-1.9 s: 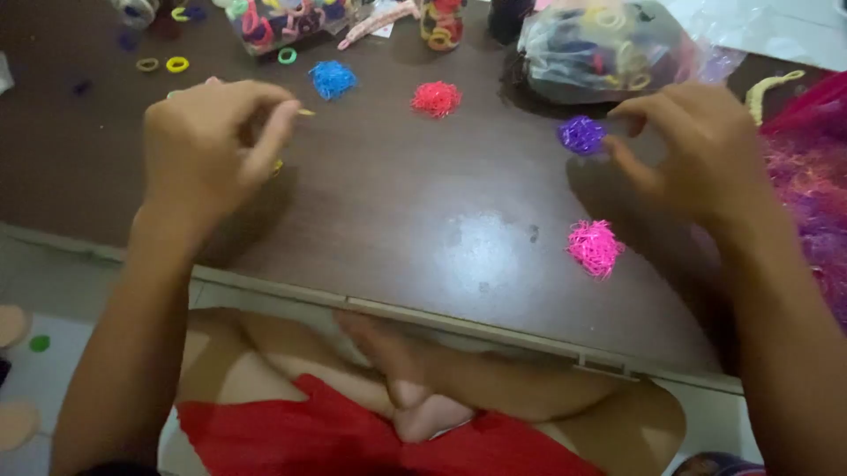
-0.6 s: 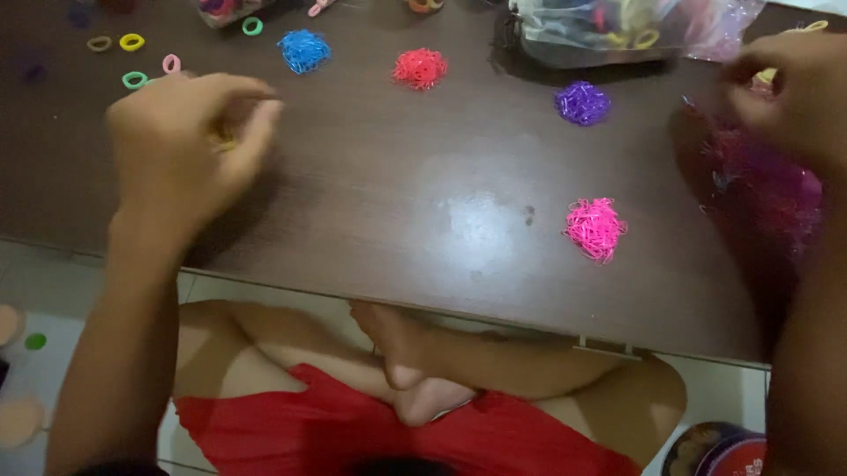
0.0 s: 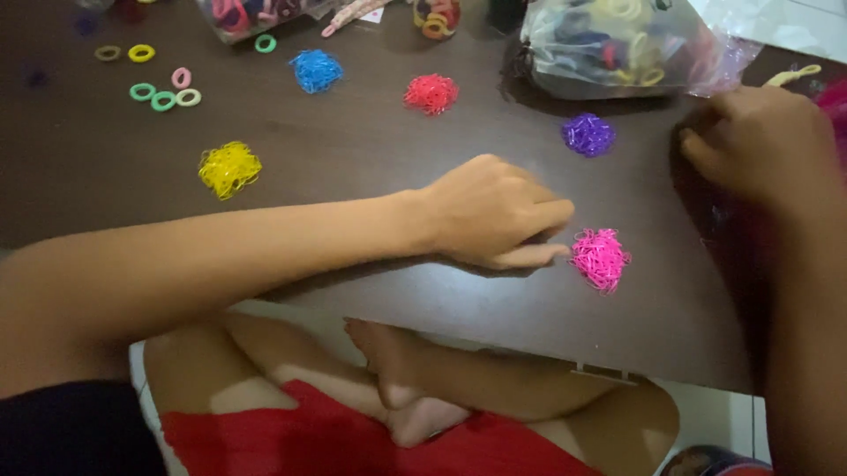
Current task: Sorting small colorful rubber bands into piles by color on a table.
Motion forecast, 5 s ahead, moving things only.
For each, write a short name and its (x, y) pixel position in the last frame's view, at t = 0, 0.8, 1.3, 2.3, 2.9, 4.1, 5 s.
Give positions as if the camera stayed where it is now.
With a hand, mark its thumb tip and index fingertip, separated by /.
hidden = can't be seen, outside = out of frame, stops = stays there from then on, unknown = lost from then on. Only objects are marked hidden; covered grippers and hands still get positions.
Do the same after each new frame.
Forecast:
small blue rubber band: hidden hidden (596, 168) (309, 68) hidden hidden hidden
small red rubber band: hidden hidden hidden hidden hidden (549, 188) (437, 85)
left hand: (558, 249)/(541, 224) (557, 255)/(543, 237) (570, 204)/(579, 155) (400, 62)/(384, 52) (421, 88)/(400, 66) (540, 197)/(544, 178) (432, 81)/(422, 65)
right hand: (702, 139)/(718, 115) (706, 150)/(706, 131) (619, 187)/(608, 163) (642, 158)/(644, 155) (739, 127)/(729, 103) (562, 189)/(566, 174) (633, 153)/(638, 135)

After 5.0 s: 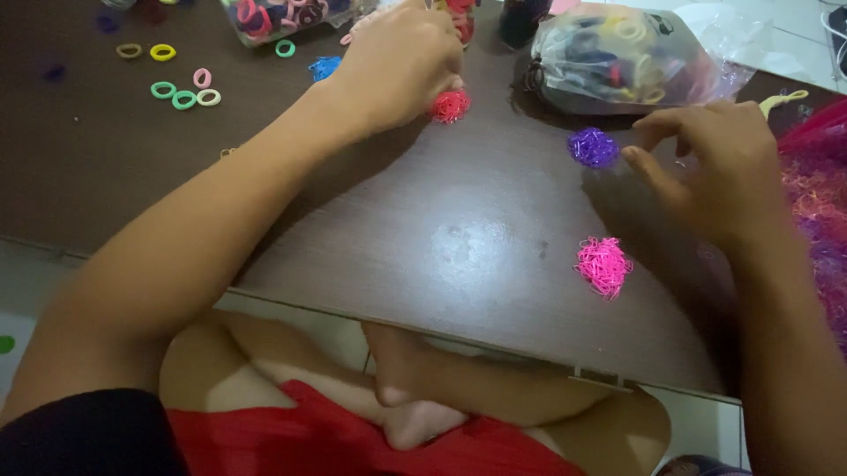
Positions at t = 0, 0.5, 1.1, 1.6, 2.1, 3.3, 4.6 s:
left hand: (452, 84)/(444, 69) (482, 95)/(474, 49) (535, 235)/(531, 215) stops
right hand: (639, 157)/(645, 139) (738, 109)/(731, 95) (718, 161)/(726, 150) (722, 160)/(714, 149) (738, 193)/(729, 187) (753, 166)/(732, 156) (675, 163)/(668, 141)

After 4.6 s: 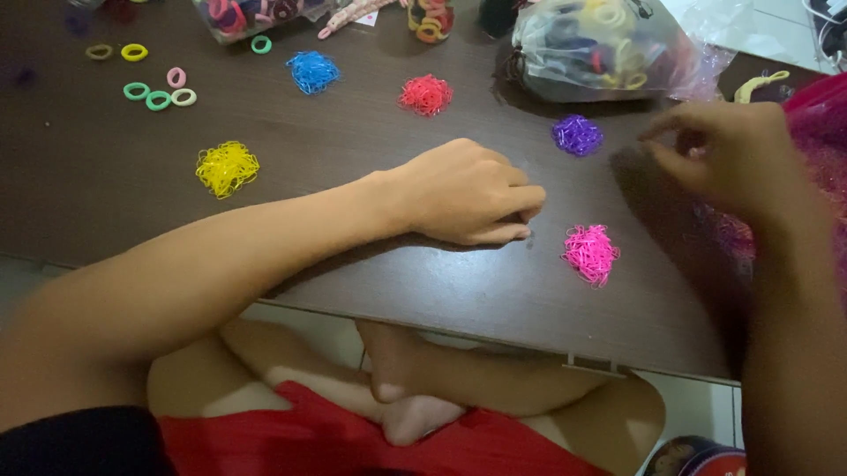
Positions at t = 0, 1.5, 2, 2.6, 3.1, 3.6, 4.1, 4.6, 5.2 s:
small purple rubber band: (642, 141) (597, 152) (585, 151) hidden hidden hidden hidden hidden hidden
right hand: (662, 152)/(654, 130) (614, 163)/(606, 148) (607, 164)/(594, 148) (576, 179)/(559, 157) (573, 174)/(554, 153) (595, 162)/(595, 149) (651, 136)/(652, 129) (672, 133)/(662, 120) (736, 126)/(726, 114)

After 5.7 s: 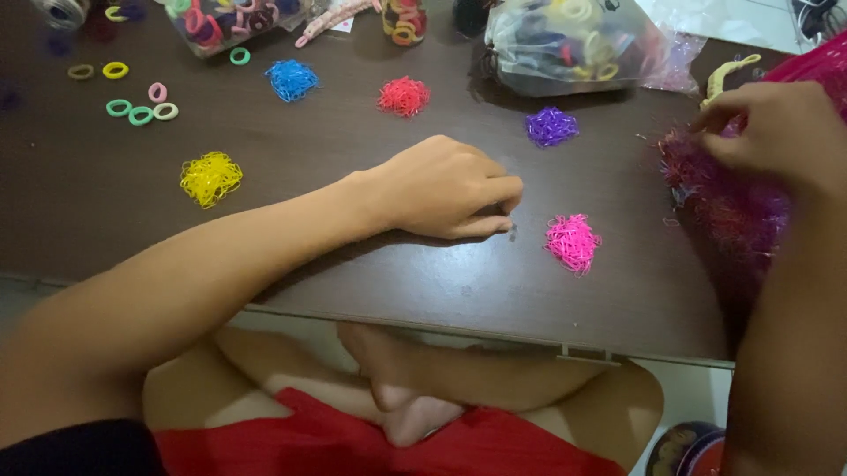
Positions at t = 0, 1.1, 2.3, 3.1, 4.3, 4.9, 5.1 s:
small yellow rubber band: hidden hidden hidden hidden (581, 148) (422, 148) (363, 148)
left hand: (505, 222)/(497, 200) (505, 222)/(499, 203) (505, 223)/(496, 202) (506, 223)/(497, 202) (507, 213)/(534, 175) (480, 123)/(471, 99) (345, 40)/(344, 26)
right hand: (709, 135)/(699, 126) (678, 164)/(687, 157) (641, 185)/(640, 163) (709, 114)/(703, 107) (592, 152)/(594, 139) (582, 154)/(576, 123) (599, 148)/(598, 129)

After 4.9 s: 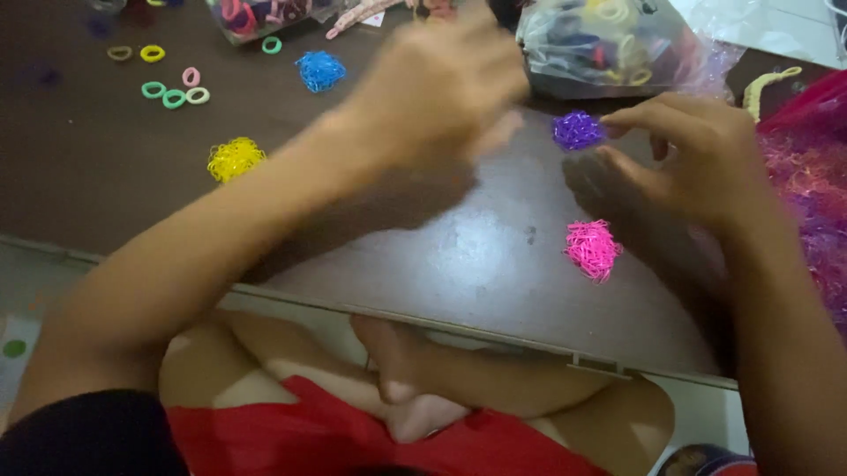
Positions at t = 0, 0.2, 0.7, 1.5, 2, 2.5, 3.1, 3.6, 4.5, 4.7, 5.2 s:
small yellow rubber band: (450, 138) (391, 135) (230, 128) hidden hidden hidden hidden hidden hidden hidden hidden
left hand: (511, 114)/(505, 88) (381, 22)/(381, 8) (214, 132)/(219, 127) (264, 172)/(253, 120) (265, 171)/(251, 115) (264, 174)/(243, 116) (258, 176)/(241, 118) (261, 174)/(242, 117) (490, 213)/(492, 177) (566, 229)/(570, 200) (571, 210)/(577, 190)
right hand: (614, 151)/(610, 119) (632, 146)/(633, 127) (632, 144)/(636, 116) (620, 151)/(621, 122) (623, 151)/(626, 126) (631, 149)/(633, 122) (671, 124)/(670, 102) (741, 145)/(733, 131) (710, 158)/(732, 144) (725, 148)/(737, 139) (734, 139)/(734, 133)

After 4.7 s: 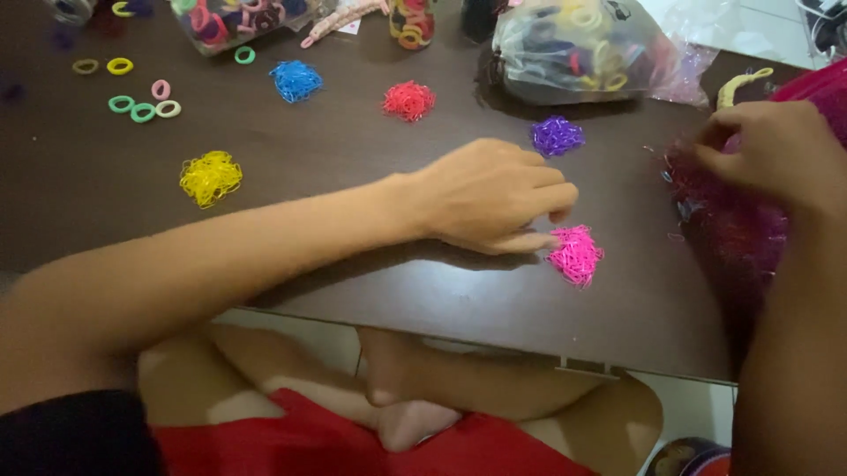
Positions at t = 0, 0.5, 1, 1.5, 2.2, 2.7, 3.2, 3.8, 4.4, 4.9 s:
left hand: (548, 239)/(551, 210) (552, 220)/(557, 201) (547, 221)/(552, 195) (546, 190)/(551, 165) (531, 148)/(521, 149) (538, 167)/(536, 166) (533, 232)/(539, 210) (534, 238)/(538, 215) (535, 233)/(544, 205) (558, 188)/(542, 172)
right hand: (701, 152)/(712, 143) (709, 143)/(709, 137) (682, 158)/(681, 147) (655, 148)/(648, 133) (578, 175)/(577, 155) (558, 163)/(563, 162) (730, 131)/(733, 116) (660, 167)/(669, 151) (661, 130)/(660, 117) (569, 167)/(570, 157)

